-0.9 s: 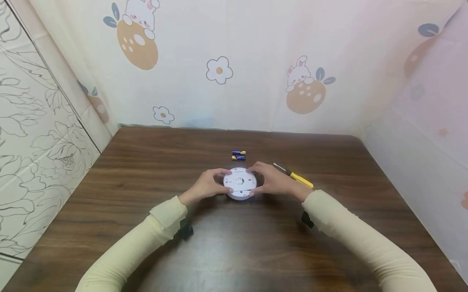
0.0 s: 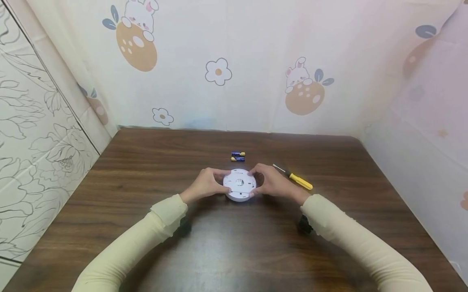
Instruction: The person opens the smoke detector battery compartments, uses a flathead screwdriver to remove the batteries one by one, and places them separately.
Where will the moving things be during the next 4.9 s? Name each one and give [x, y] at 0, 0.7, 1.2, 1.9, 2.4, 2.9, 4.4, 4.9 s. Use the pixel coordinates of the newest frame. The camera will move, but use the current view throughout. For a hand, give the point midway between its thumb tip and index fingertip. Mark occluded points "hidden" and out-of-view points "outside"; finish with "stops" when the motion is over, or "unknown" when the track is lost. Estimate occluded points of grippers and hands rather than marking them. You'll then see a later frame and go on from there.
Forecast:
left hand: [238, 183] [237, 182] [235, 183] [233, 183] [233, 180] [234, 177] [236, 170] [237, 173]

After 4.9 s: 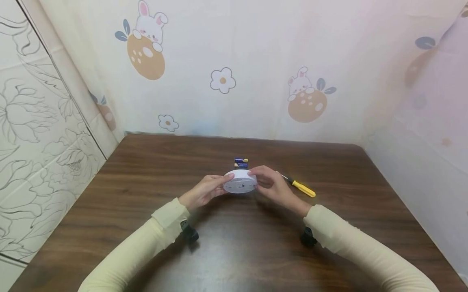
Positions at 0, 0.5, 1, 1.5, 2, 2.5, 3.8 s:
left hand: [240, 178] [240, 179] [238, 178] [240, 179] [241, 181] [241, 185] [244, 191]

